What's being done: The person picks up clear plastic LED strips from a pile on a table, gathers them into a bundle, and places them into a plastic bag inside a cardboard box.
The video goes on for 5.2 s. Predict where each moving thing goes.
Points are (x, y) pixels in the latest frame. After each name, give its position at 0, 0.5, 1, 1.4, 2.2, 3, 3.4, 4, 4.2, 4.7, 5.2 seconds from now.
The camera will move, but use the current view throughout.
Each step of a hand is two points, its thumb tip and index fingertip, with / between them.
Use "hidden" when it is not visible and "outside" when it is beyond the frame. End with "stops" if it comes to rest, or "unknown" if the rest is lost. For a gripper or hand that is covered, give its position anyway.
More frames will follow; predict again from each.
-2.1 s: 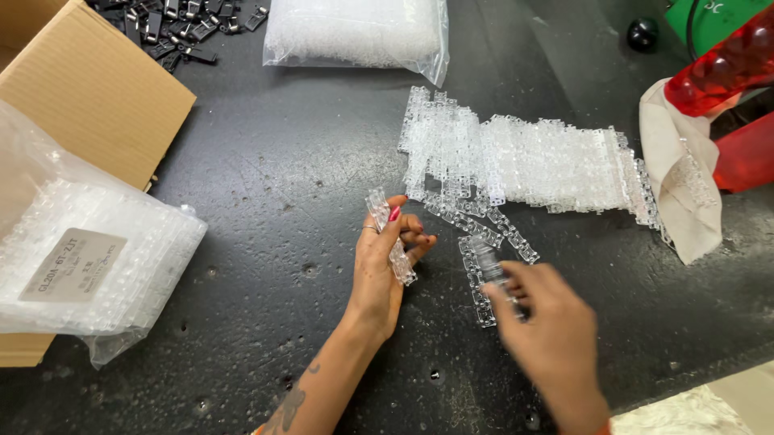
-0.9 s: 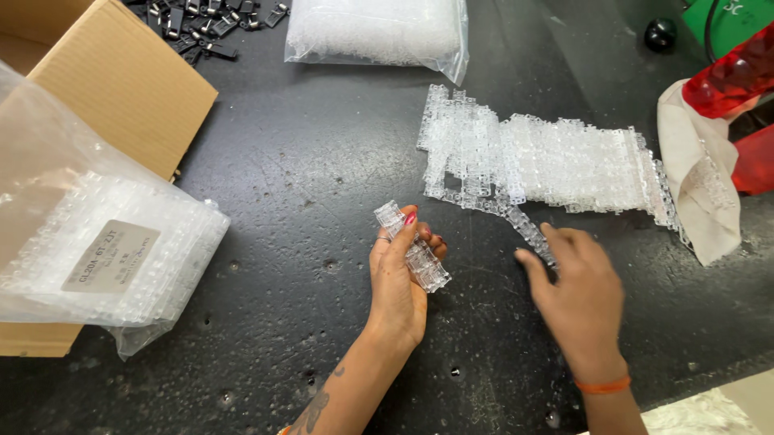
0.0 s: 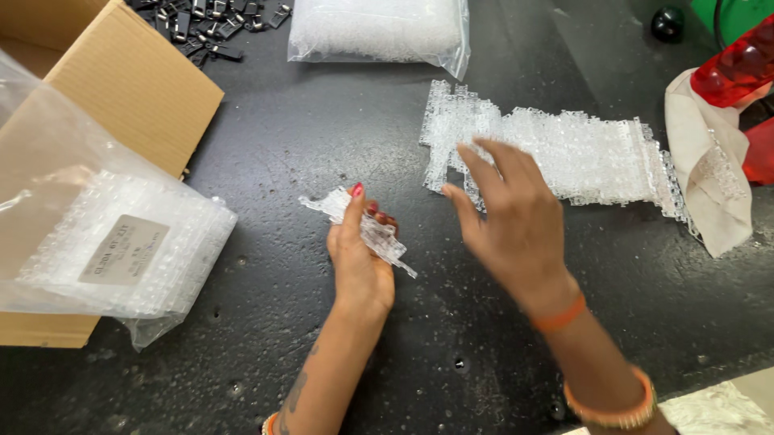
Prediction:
bundle of clear plastic strips: (363, 227) (331, 219) (348, 223) (369, 230) (383, 232) (372, 229) (368, 226) (357, 220) (339, 209) (329, 219) (335, 218)
left hand: (358, 192)/(359, 195) (320, 183)/(323, 185) (335, 185)/(338, 184) (362, 191)/(364, 191) (384, 197)/(383, 191) (377, 196)/(372, 192) (373, 195)/(370, 195) (340, 186)/(353, 183) (352, 181)/(367, 183) (324, 183)/(332, 190) (336, 182)/(338, 188)
right hand: (449, 192)/(466, 151) (442, 234)/(446, 186) (490, 232)/(507, 206) (540, 223)/(543, 206) (544, 254)/(553, 230) (499, 234)/(507, 217) (491, 244)/(496, 218) (443, 209)/(441, 174) (374, 230)/(374, 192) (471, 261)/(474, 241) (483, 270)/(512, 230)

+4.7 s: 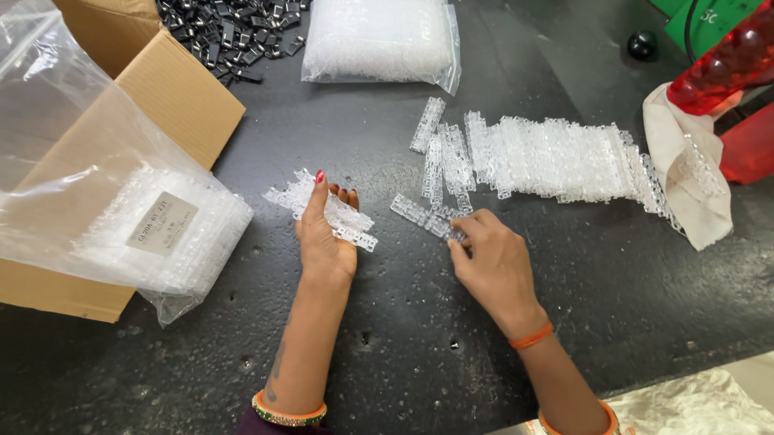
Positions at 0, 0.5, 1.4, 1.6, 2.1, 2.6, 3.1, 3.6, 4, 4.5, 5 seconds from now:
bundle of clear plastic strips: (324, 210) (330, 208) (341, 211) (340, 212) (339, 212) (339, 205) (328, 203) (335, 201) (337, 202) (343, 204) (338, 182)
left hand: (319, 177)/(327, 185) (329, 176)/(332, 183) (342, 182)/(344, 186) (343, 181)/(345, 189) (342, 182)/(345, 186) (346, 174)/(347, 187) (342, 178)/(330, 180) (348, 181)/(333, 180) (347, 178)/(332, 174) (357, 179)/(348, 179) (345, 182)/(357, 173)
right hand: (451, 241)/(453, 224) (462, 249)/(487, 213) (481, 252)/(488, 245) (472, 251)/(479, 241) (467, 238)/(480, 243) (358, 193)/(360, 188) (473, 234)/(480, 218) (459, 167)/(477, 158) (453, 179)/(467, 179) (460, 153)/(468, 151) (336, 185)/(363, 159)

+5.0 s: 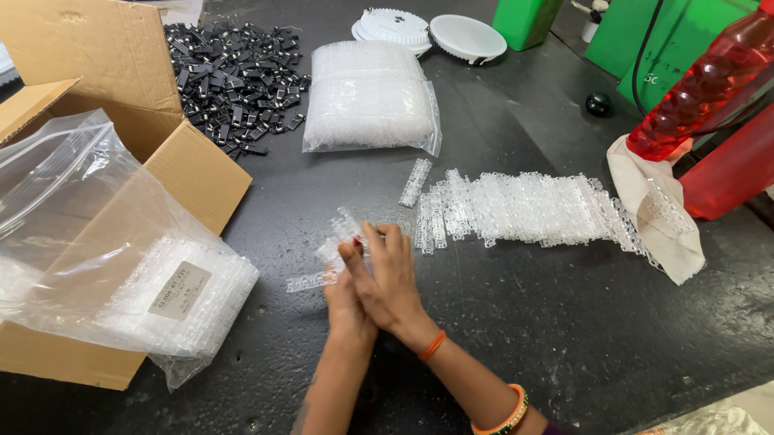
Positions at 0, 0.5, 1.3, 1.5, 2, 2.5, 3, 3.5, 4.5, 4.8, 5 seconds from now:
bundle of clear plastic strips: (345, 248) (351, 244) (373, 261) (375, 268) (339, 270) (344, 269) (347, 271) (362, 272) (353, 271) (345, 266) (346, 264)
clear plastic LED strip: (415, 182) (415, 182) (415, 182) (415, 182) (415, 182) (415, 182) (415, 182) (415, 182) (415, 182) (415, 182) (395, 191)
clear plastic LED strip: hidden hidden hidden hidden hidden (443, 284) (436, 277) (390, 227) hidden hidden hidden
left hand: (351, 247)/(361, 238) (354, 248)/(374, 236) (401, 260)/(370, 233) (389, 249)/(385, 240) (346, 241)/(332, 234) (354, 240)/(337, 236) (356, 243)/(340, 236) (371, 244)/(363, 239) (368, 244)/(360, 237) (357, 245)/(346, 240) (357, 242)/(354, 235)
right hand: (344, 251)/(366, 226) (367, 236)/(370, 223) (355, 218)/(352, 209) (357, 219)/(349, 216) (440, 236)/(437, 226) (446, 219)/(438, 215) (432, 301)/(445, 260) (396, 242)/(394, 221) (402, 233)/(396, 222) (398, 222)/(389, 223) (400, 194)/(401, 168)

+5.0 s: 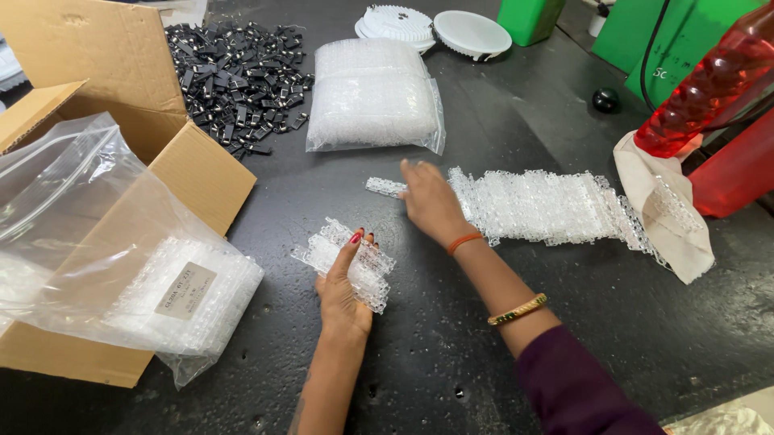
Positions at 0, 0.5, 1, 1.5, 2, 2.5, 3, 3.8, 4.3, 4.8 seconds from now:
bundle of clear plastic strips: (347, 262) (347, 263) (356, 263) (358, 261) (391, 250) (401, 258) (409, 264) (409, 253) (312, 238) outside
clear plastic LED strip: (393, 188) (407, 227) (383, 225) hidden hidden hidden hidden hidden hidden hidden
clear plastic LED strip: hidden (424, 211) (401, 218) (399, 218) (425, 256) stops
left hand: (358, 240)/(355, 232) (362, 241)/(354, 237) (375, 250)/(346, 253) (377, 250)/(338, 251) (414, 260)/(383, 224) (428, 287)/(373, 236) (428, 295)/(373, 219) (416, 290)/(385, 233) (345, 328)/(247, 253) outside
right hand: (401, 190)/(402, 164) (422, 231)/(423, 215) (406, 238)/(403, 227) (399, 241)/(398, 237) (362, 279)/(387, 207) (377, 272)/(404, 214) (379, 272)/(389, 231) (374, 267)/(377, 255) (280, 251)/(281, 218) outside

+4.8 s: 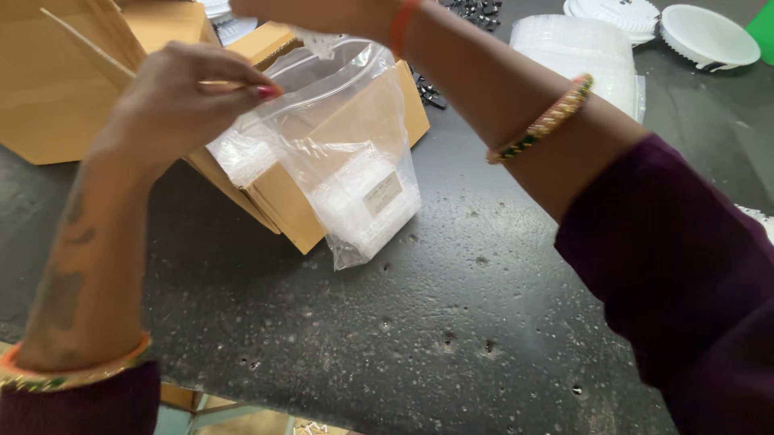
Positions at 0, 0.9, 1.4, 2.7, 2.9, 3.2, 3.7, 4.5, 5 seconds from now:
bundle of clear plastic strips: (317, 39) (351, 174) hidden hidden hidden hidden hidden hidden hidden
bundle of clear plastic strips: hidden hidden hidden hidden hidden hidden hidden (548, 259) (559, 273)
open labelled zip bag of strips: (345, 155) (358, 165) (360, 164) (364, 170) stops
left hand: (263, 90)/(273, 77) (284, 123)/(302, 90) (291, 110)/(299, 84) (566, 272)/(569, 260) (565, 269)/(569, 260) (566, 266)/(571, 260) (564, 266)/(569, 261) (550, 243)/(563, 243) (566, 259)/(572, 262)
right hand: (252, 37)/(274, 25) (368, 179)/(318, 149) (328, 112)/(328, 106) (684, 305)/(701, 283) (696, 309)/(726, 286) (724, 315)/(744, 295) (702, 322)/(704, 308) (644, 315)/(666, 304) (645, 302)/(650, 294)

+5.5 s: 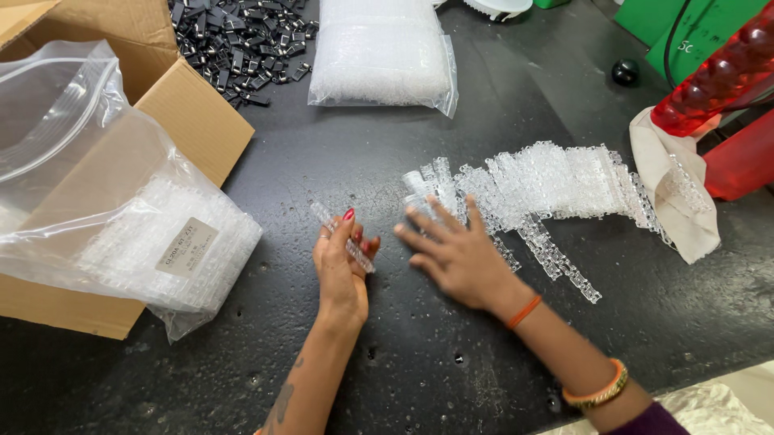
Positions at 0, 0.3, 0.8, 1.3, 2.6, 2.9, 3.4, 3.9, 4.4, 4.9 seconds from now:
bundle of clear plastic strips: (343, 238) (348, 253) (352, 250) (328, 251) (345, 254) (346, 254) (348, 251) (348, 251) (372, 236) (396, 225)
left hand: (349, 217)/(349, 226) (335, 215)/(343, 243) (332, 215)/(349, 233) (307, 215)/(323, 221) (306, 220)/(337, 216) (329, 224)/(341, 216) (343, 220)/(347, 212) (345, 222)/(348, 213) (369, 206)/(374, 201) (376, 193)/(392, 191)
right hand: (415, 256)/(402, 222) (479, 238)/(469, 209) (469, 284)/(465, 261) (416, 262)/(402, 236) (360, 224)/(360, 207) (399, 227)/(408, 206) (473, 226)/(480, 199) (504, 196)/(489, 187) (450, 212)/(467, 211) (429, 214)/(434, 224)

